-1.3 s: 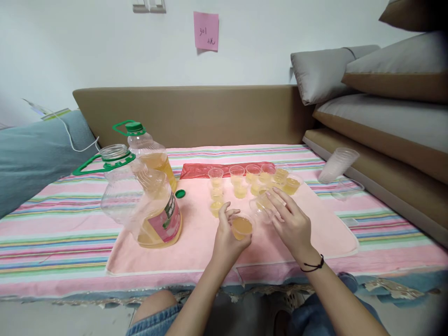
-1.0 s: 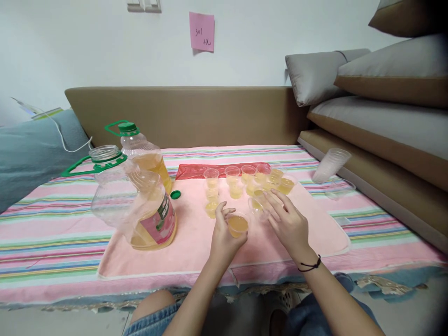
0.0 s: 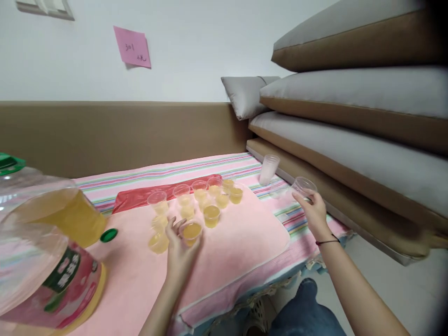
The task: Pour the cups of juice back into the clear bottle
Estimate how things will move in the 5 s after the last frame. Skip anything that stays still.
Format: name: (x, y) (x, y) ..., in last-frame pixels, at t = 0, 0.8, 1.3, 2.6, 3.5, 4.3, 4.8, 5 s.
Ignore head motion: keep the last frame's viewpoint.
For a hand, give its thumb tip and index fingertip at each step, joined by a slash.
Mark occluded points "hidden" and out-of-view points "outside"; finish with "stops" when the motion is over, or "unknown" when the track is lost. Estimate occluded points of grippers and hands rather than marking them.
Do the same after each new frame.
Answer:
clear plastic cup: (303, 190) (278, 187) (277, 189) (275, 192) stops
clear plastic cup: (158, 242) (158, 242) (158, 242) (157, 245) (173, 237) (177, 234) stops
left hand: (201, 233)/(176, 217) (204, 234)/(174, 217) (205, 235)/(175, 218) (166, 243)/(138, 233) (177, 242)/(164, 220) (173, 244)/(172, 218) stops
right hand: (292, 193)/(301, 189) (282, 181)/(287, 177) (280, 181)/(286, 177) (199, 248)/(203, 234) (200, 251)/(205, 234) stops

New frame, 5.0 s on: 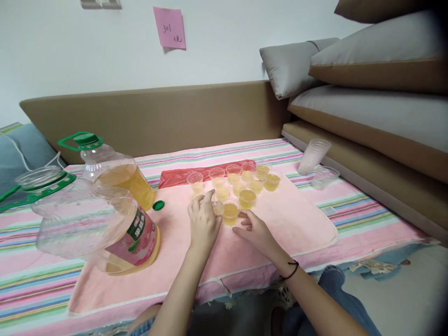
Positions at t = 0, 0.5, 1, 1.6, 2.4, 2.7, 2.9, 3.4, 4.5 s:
clear plastic cup: (216, 208) (217, 207) (216, 207) (216, 207) (178, 196) (179, 191) stops
left hand: (214, 215)/(214, 191) (214, 215)/(215, 191) (213, 214)/(216, 191) (214, 213)/(213, 191) (186, 197)/(161, 184) (183, 198)/(170, 178) (181, 198)/(174, 175) (180, 197)/(183, 176) (180, 197)/(181, 173)

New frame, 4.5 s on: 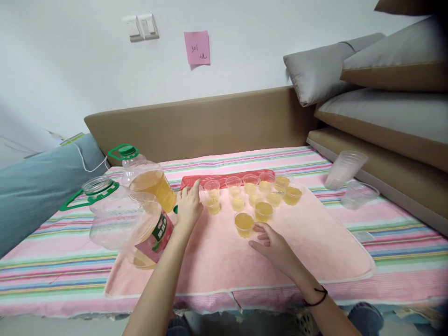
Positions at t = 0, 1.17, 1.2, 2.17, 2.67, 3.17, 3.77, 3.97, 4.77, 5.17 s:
clear plastic cup: (199, 193) (267, 215) (276, 214) (361, 190) stops
clear plastic cup: (214, 205) (214, 205) (214, 205) (214, 205) (214, 205) (216, 203) (219, 199) (219, 198) (225, 193) (226, 193)
left hand: (198, 202)/(201, 180) (258, 228)/(232, 200) (255, 227)/(230, 200) (219, 215)/(207, 207) (217, 216)/(196, 207) unknown
right hand: (251, 240)/(252, 225) (273, 225)/(278, 207) (284, 220)/(289, 202) (373, 180)/(393, 175) (325, 184)/(332, 173) (290, 212)/(293, 205) (290, 210)/(293, 203) (290, 210)/(293, 203) (288, 210)/(289, 204) (288, 210)/(289, 204)

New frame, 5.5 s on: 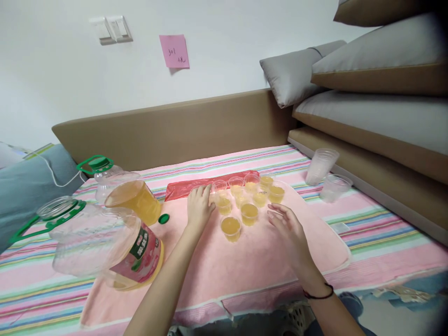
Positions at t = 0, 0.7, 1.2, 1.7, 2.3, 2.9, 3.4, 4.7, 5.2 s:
clear plastic cup: (212, 199) (215, 196) (211, 195) (206, 198) (227, 216) (241, 226) (271, 223) (335, 178) (332, 181)
left hand: (210, 201)/(211, 186) (214, 196)/(224, 187) (207, 198)/(213, 183) (207, 201)/(205, 186) (238, 219)/(228, 202) (248, 236)/(236, 207) (213, 232)/(202, 217) (198, 222)/(192, 218) (198, 223)/(192, 218)
right hand: (270, 213)/(272, 206) (270, 212)/(272, 206) (271, 212)/(273, 206) (270, 212)/(271, 207) (248, 228)/(246, 211) (245, 238)/(244, 213) (264, 232)/(274, 209) (339, 178)/(355, 170) (329, 170)/(339, 168)

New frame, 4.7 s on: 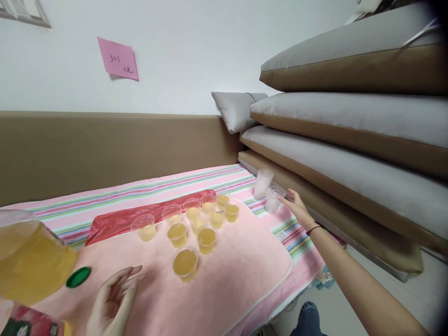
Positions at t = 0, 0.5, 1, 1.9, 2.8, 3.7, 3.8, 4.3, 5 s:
clear plastic cup: (199, 225) (199, 225) (199, 225) (199, 225) (200, 224) (195, 293) (192, 299) (214, 301) (232, 220)
left hand: (139, 277)/(131, 271) (140, 278)/(131, 270) (135, 281)/(127, 271) (154, 267)/(152, 260) (141, 276)/(142, 269) (202, 322)/(191, 285) (201, 324)/(194, 289) (224, 332)/(203, 278) (219, 305)/(220, 332)
right hand: (278, 196)/(286, 188) (271, 190)/(276, 187) unknown

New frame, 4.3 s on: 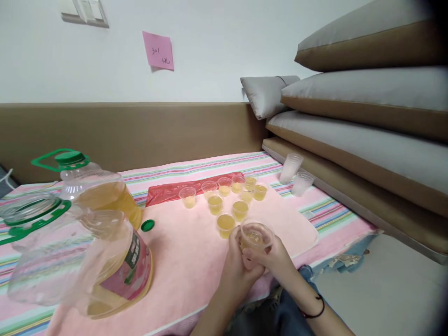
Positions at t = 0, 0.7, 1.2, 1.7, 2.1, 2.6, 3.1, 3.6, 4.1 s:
clear plastic cup: (255, 243) (261, 193) (259, 192) (258, 191) (257, 188) (253, 186) (250, 188) (249, 189) (256, 188)
left hand: (265, 260)/(245, 227) (257, 248)/(258, 265) (258, 250)/(258, 265) stops
right hand: (242, 248)/(245, 229) (256, 194)/(261, 190) (254, 193)/(262, 189) (252, 193)/(263, 191) (252, 193)/(261, 188) (252, 190)/(256, 182) (257, 185)/(247, 179) (253, 182)/(244, 184) (262, 184)/(249, 184)

